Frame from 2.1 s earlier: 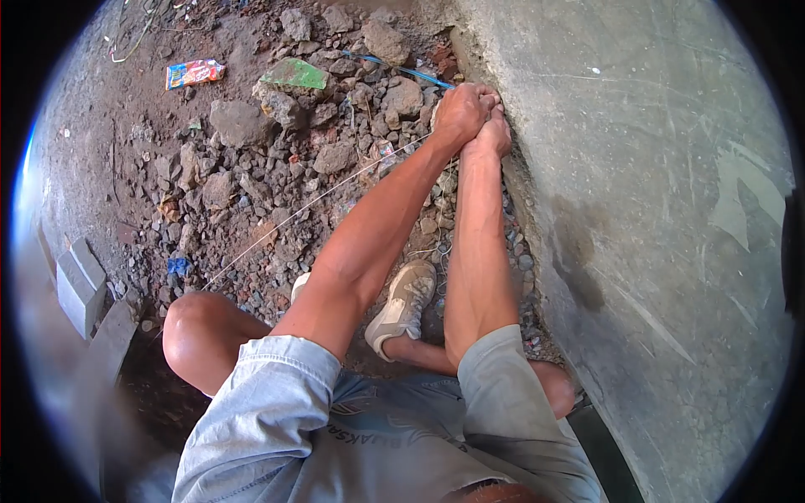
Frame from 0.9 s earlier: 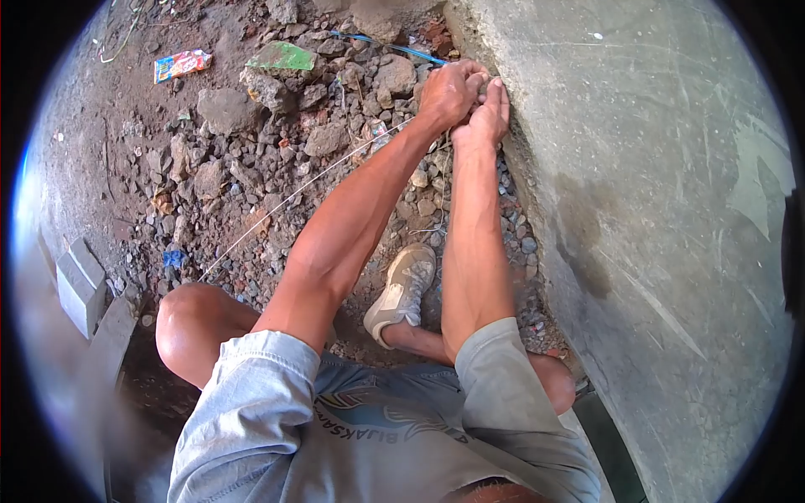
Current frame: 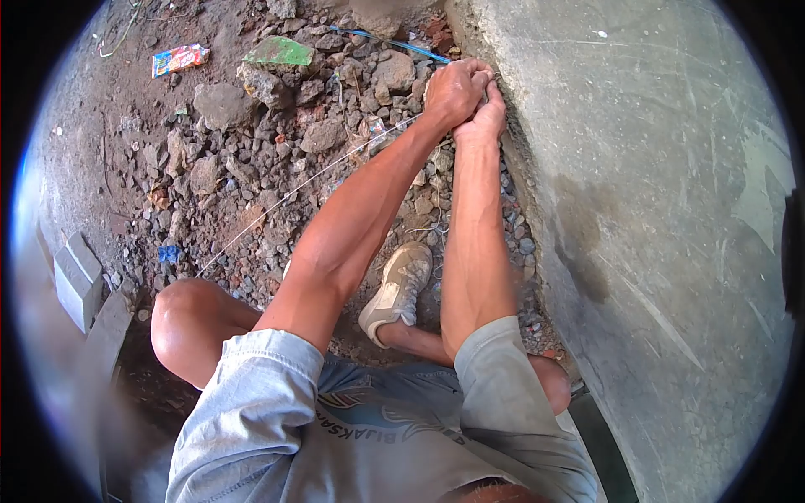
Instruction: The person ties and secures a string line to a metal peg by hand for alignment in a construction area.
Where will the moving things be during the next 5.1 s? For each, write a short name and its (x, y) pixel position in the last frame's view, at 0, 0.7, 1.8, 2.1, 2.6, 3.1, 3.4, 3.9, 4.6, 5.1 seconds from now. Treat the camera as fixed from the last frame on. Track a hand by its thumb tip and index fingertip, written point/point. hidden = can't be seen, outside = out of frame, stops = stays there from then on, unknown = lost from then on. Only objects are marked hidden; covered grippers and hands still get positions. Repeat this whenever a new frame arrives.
thin white string line: (309, 180) (295, 170) (307, 177) (309, 172) (310, 172) (267, 214) (271, 202) (278, 197) (458, 134) (199, 248)
left hand: (489, 77)/(484, 76) (464, 74)/(454, 74) (484, 78)/(486, 64) (494, 75)/(490, 73) (484, 76)/(484, 71) (482, 65)/(486, 66) (494, 71)/(487, 68) (496, 70)/(491, 76) (434, 113)/(428, 116) (372, 146)/(386, 140)
right hand: (493, 81)/(478, 72) (482, 73)/(476, 73) (480, 62)/(476, 66) (512, 85)/(502, 93) (496, 83)/(484, 85) (483, 72)/(475, 74) (516, 99)/(512, 107) (507, 109)/(501, 125) (508, 148)/(505, 144) (384, 149)/(372, 69)

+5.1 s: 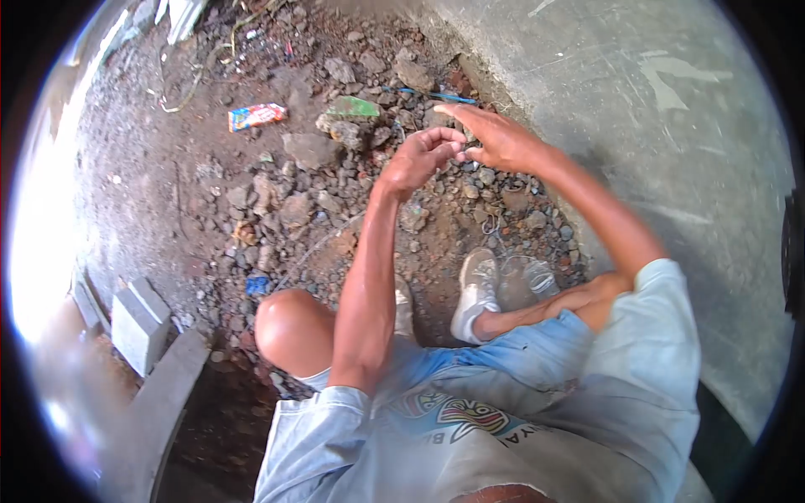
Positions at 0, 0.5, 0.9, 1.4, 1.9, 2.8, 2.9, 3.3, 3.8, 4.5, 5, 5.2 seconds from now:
thin white string line: (330, 236) (323, 289) (344, 283) (366, 281) (378, 283) (377, 279) (374, 278) (373, 265) (362, 232) (386, 210) (393, 198) (388, 202)
left hand: (460, 145)/(465, 143) (459, 149)/(465, 137) (487, 165)/(495, 171) (496, 170)/(493, 172) (501, 176)/(494, 181) (508, 176)/(501, 182) (503, 178)/(498, 183) (493, 174)/(486, 172) (478, 140)/(474, 136) (500, 109)/(497, 110) (505, 100)/(500, 100) (507, 99)/(502, 99)
right hand: (464, 150)/(448, 103) (470, 139)/(462, 125) (511, 141)/(503, 132) (542, 145)/(530, 134) (537, 174)/(523, 132) (546, 163)/(529, 137) (540, 158)/(528, 137) (527, 147)/(528, 137) (511, 133)/(515, 134) (516, 113)/(509, 119) (514, 110)/(501, 104) (514, 114)/(499, 107)

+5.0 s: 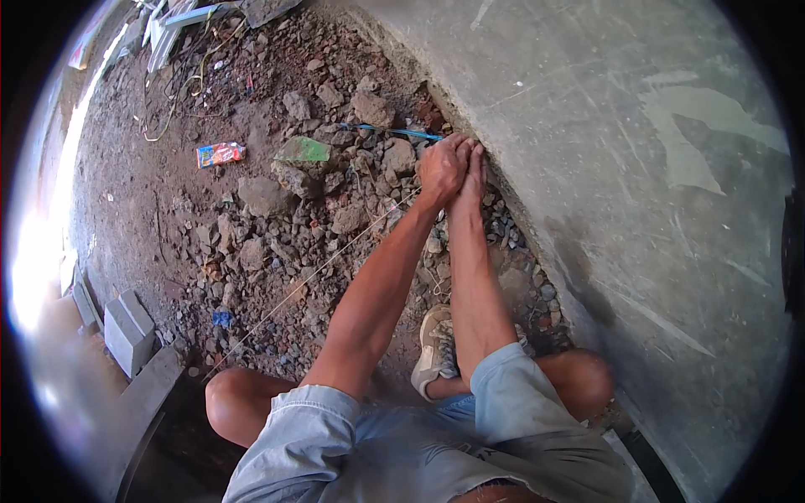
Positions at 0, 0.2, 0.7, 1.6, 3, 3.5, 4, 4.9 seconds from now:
left hand: (469, 143)/(466, 141) (471, 142)/(468, 139) (468, 141)/(467, 138) (437, 148)/(436, 147) (447, 152)/(445, 152) (447, 155)/(447, 155) (456, 155)/(455, 156) (460, 156)/(459, 153)
right hand: (486, 151)/(472, 143) (487, 156)/(472, 146) (481, 152)/(470, 148) (444, 159)/(439, 156) (480, 138)/(472, 162) (476, 142)/(469, 160) (467, 161)/(464, 153) (471, 171)/(472, 166)

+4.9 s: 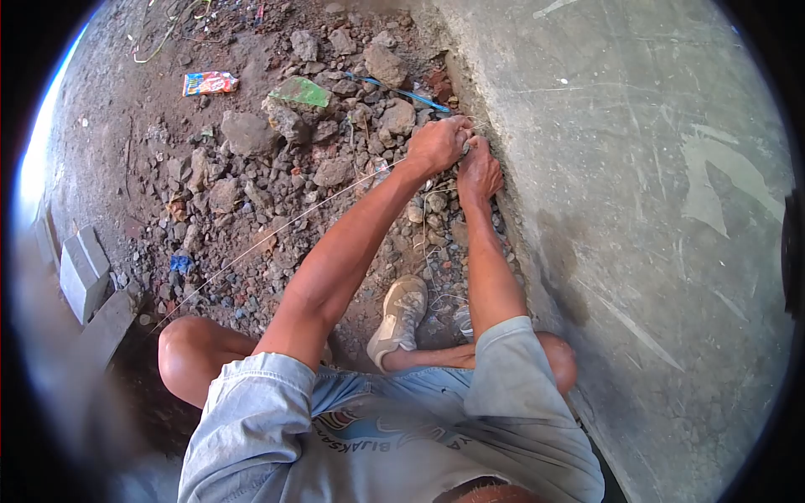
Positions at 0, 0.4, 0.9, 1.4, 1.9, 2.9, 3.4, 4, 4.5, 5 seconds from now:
thin white string line: (312, 209) (309, 215) (299, 216) (289, 232) (295, 219) (327, 202) (325, 201) (324, 204) (329, 201) (323, 208)
left hand: (468, 132)/(465, 129) (472, 129)/(470, 128) (445, 143)/(446, 134) (416, 158)/(414, 154) (434, 156)/(438, 139) (486, 130)/(478, 127) (486, 127)/(480, 124) (485, 128)/(481, 124) (479, 128)/(477, 126) (471, 115)/(473, 122)
right hand: (472, 148)/(474, 144) (475, 150)/(474, 148) (478, 154)/(475, 152) (468, 152)/(469, 153) (480, 166)/(477, 163) (489, 156)/(496, 158) (485, 157)/(493, 155) (493, 161)/(500, 156) (482, 125)/(480, 118) (449, 111)/(451, 121)

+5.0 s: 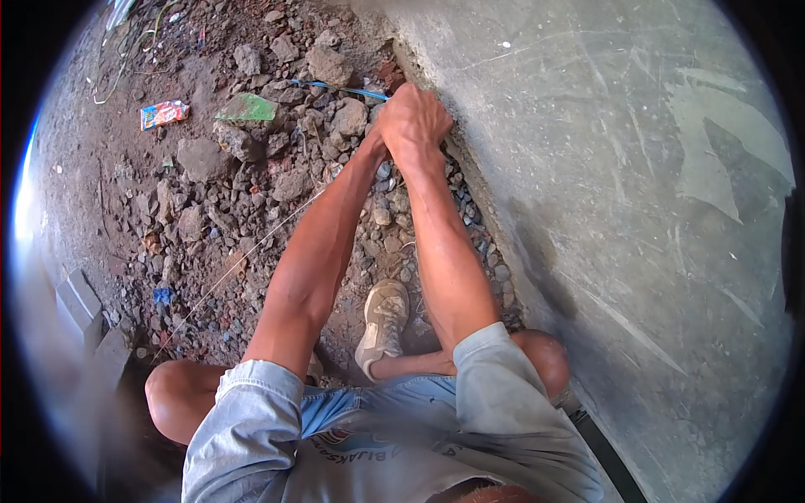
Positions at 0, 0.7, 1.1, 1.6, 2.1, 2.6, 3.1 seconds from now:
thin white string line: (279, 226) (409, 168) (416, 223) (262, 227) (272, 221) stops
left hand: (424, 103)/(428, 111) (384, 173)/(389, 171) (401, 111)/(400, 111) (429, 118)/(431, 110) (430, 106)/(424, 108) (435, 104)/(434, 109) (437, 104)/(438, 111)
right hand: (395, 103)/(400, 113) (452, 157)/(447, 148) (437, 198)/(442, 190) (425, 134)/(419, 128) (448, 119)/(443, 120) (443, 114)/(443, 125) (445, 111)/(435, 113)

